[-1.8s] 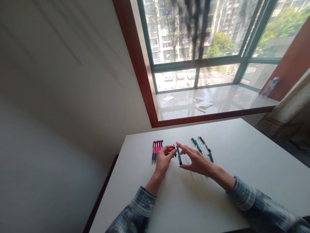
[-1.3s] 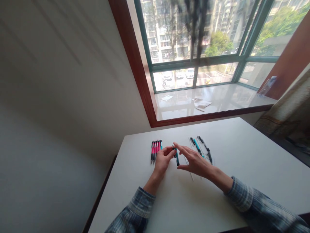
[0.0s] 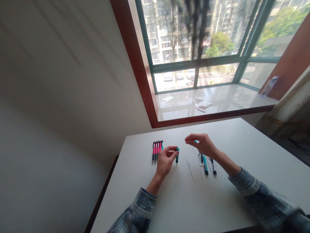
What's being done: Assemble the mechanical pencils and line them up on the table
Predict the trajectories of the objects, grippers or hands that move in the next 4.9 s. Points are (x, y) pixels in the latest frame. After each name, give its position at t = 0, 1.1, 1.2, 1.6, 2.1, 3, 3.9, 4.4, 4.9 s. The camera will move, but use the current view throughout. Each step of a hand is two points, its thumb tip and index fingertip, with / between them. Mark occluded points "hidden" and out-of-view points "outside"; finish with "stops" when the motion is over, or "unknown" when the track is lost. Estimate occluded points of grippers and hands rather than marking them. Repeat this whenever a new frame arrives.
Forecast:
teal mechanical pencil barrel: (177, 155) (150, 142) (143, 142) (147, 146) (163, 151) (176, 160) (171, 154) (168, 153) (175, 159)
black pencil grip with tip: (176, 149) (146, 136) (138, 136) (144, 140) (161, 146) hidden (169, 150) (166, 149) (173, 153)
small white pencil connector: hidden (172, 148) (172, 148) (172, 148) (183, 153) (180, 150) (169, 151) (164, 152) (173, 155)
thin pencil lead tube: (190, 168) (190, 168) (190, 168) (190, 168) (190, 168) (190, 168) (191, 168) (187, 172) (186, 140)
left hand: (180, 151)/(179, 149) (149, 138)/(146, 136) (141, 138)/(138, 136) (147, 142)/(145, 139) (165, 148)/(163, 145) (180, 157)/(179, 153) (173, 151)/(171, 148) (170, 150)/(168, 147) (178, 155)/(175, 151)
right hand: (187, 141)/(186, 142) (180, 136)/(177, 136) (177, 136)/(174, 136) (182, 146)/(181, 147) (189, 149)/(188, 153) (180, 152)/(180, 151) (193, 171)/(195, 173) (193, 174)/(194, 179) (184, 142)/(185, 143)

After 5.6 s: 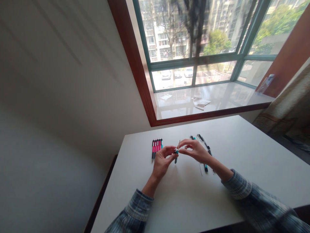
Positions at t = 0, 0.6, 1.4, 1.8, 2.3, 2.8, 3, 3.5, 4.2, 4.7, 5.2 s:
teal mechanical pencil barrel: (176, 157) (170, 151) (171, 154) (174, 154) (176, 153) stops
black pencil grip with tip: (174, 152) (167, 148) (169, 151) (172, 153) (173, 154) (173, 154) (174, 153) (177, 152) (186, 139) (185, 143) (181, 149)
thin pencil lead tube: (179, 145) (168, 141) (174, 143) (179, 146) (181, 146) (181, 146) (180, 148) (182, 148) (181, 149) (181, 150) hidden
small metal spring: (195, 160) (198, 158) (181, 149) (183, 141) (184, 140) (183, 142) (181, 146) hidden hidden hidden hidden
left hand: (179, 155)/(176, 148) (171, 149)/(167, 144) (174, 151)/(172, 147) (176, 153)/(176, 150) (177, 154)/(178, 151) (178, 154)/(178, 151) (178, 154)/(178, 148) (180, 153)/(177, 144) (177, 157)/(175, 146) stops
right hand: (179, 150)/(178, 149) (198, 155)/(199, 156) (182, 148)/(183, 150) (185, 140)/(184, 139) (186, 140)/(187, 135) (184, 143)/(184, 139) (182, 146)/(181, 141) (179, 154)/(175, 144) (191, 136)/(190, 128) (188, 140)/(187, 132) (184, 147)/(182, 140)

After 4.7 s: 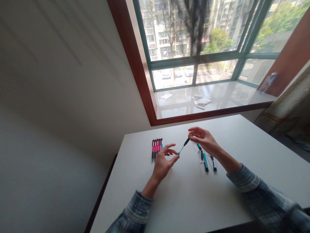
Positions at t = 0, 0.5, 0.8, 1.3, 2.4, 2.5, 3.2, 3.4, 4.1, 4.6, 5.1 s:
teal mechanical pencil barrel: (178, 155) (178, 154) (178, 154) (174, 157) (172, 154) (172, 153) (172, 154) (172, 154) (173, 154) (177, 153) (176, 139)
black pencil grip with tip: (186, 142) (182, 148) (182, 148) (181, 150) (181, 151) (180, 149) (181, 149) (181, 149) (183, 150) (183, 153) (187, 142)
left hand: (179, 155)/(176, 145) (179, 155)/(177, 145) (179, 155)/(177, 144) (178, 155)/(178, 145) (177, 153)/(178, 152) (176, 153)/(178, 152) (176, 153)/(178, 151) (176, 153)/(178, 151) (176, 153)/(178, 145) (177, 155)/(180, 147) (161, 144)/(159, 137)
right hand: (190, 138)/(189, 131) (185, 146)/(183, 139) (186, 147)/(184, 139) (183, 147)/(182, 144) (183, 147)/(189, 155) (183, 150)/(184, 151) (182, 152)/(182, 150) (182, 151)/(183, 151) (183, 151)/(184, 151) (182, 154)/(185, 156) (186, 142)/(186, 147)

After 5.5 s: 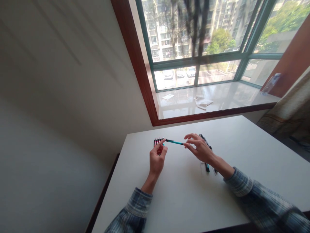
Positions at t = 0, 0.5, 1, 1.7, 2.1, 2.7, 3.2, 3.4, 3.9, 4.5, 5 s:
teal mechanical pencil barrel: (175, 142) (173, 146) (165, 150) (163, 148) (160, 151) (160, 151) (165, 142) stops
black pencil grip with tip: (185, 144) (182, 151) (173, 156) (169, 151) (164, 156) (164, 156) (166, 154) stops
left hand: (167, 146)/(166, 140) (164, 143)/(163, 142) (159, 142)/(157, 141) (149, 143)/(150, 141) (150, 143)/(149, 141) (151, 144)/(150, 142) (158, 144)/(160, 144) (161, 144)/(162, 144) (164, 146)/(166, 147) stops
right hand: (185, 144)/(186, 149) (182, 147)/(184, 159) (175, 158)/(176, 158) (170, 150)/(169, 149) (166, 153)/(165, 151) (167, 152)/(164, 151) (196, 133)/(194, 131) (198, 137)/(196, 136) (197, 142)/(190, 131) (199, 142)/(195, 136) (198, 141)/(196, 137)

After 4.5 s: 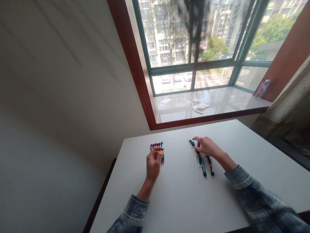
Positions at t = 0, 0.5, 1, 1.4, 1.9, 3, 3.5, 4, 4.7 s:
black pencil grip: (191, 142) (191, 142) (191, 142) (191, 142) (192, 143) (173, 156) (171, 156) (170, 153) (173, 154)
silver pencil tip cone: (189, 141) (189, 141) (189, 141) (189, 141) (189, 141) (189, 141) (189, 141) (183, 143) (177, 152)
left hand: (162, 151)/(164, 151) (163, 150)/(164, 150) (163, 151)/(165, 150) (163, 151)/(164, 151) (163, 151)/(164, 151) (174, 155)/(173, 153) stops
right hand: (196, 147)/(192, 141) (195, 145)/(193, 141) (194, 145)/(188, 135) (195, 146)/(187, 138) (195, 145)/(188, 136) (175, 161)/(169, 147) (191, 137)/(190, 138) (185, 141)/(183, 142) (179, 151)/(178, 151)

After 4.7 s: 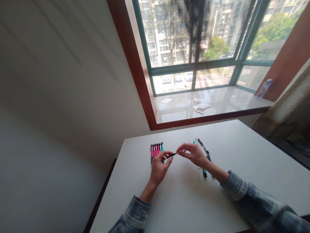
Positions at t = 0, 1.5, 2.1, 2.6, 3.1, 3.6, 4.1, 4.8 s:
silver pencil tip cone: (177, 153) (177, 155) (177, 156) (176, 157) (171, 162) (172, 163) (172, 163) hidden
teal mechanical pencil barrel: (195, 142) (195, 142) (195, 142) (195, 142) (195, 142) (194, 150) (191, 145) (173, 157)
right hand: (178, 152)/(177, 152) (178, 155)/(178, 155) (178, 156)/(180, 159) (176, 158)/(181, 164) (196, 152)/(189, 139) (197, 155)/(189, 142) (193, 151)/(188, 138) (176, 169)/(168, 147)

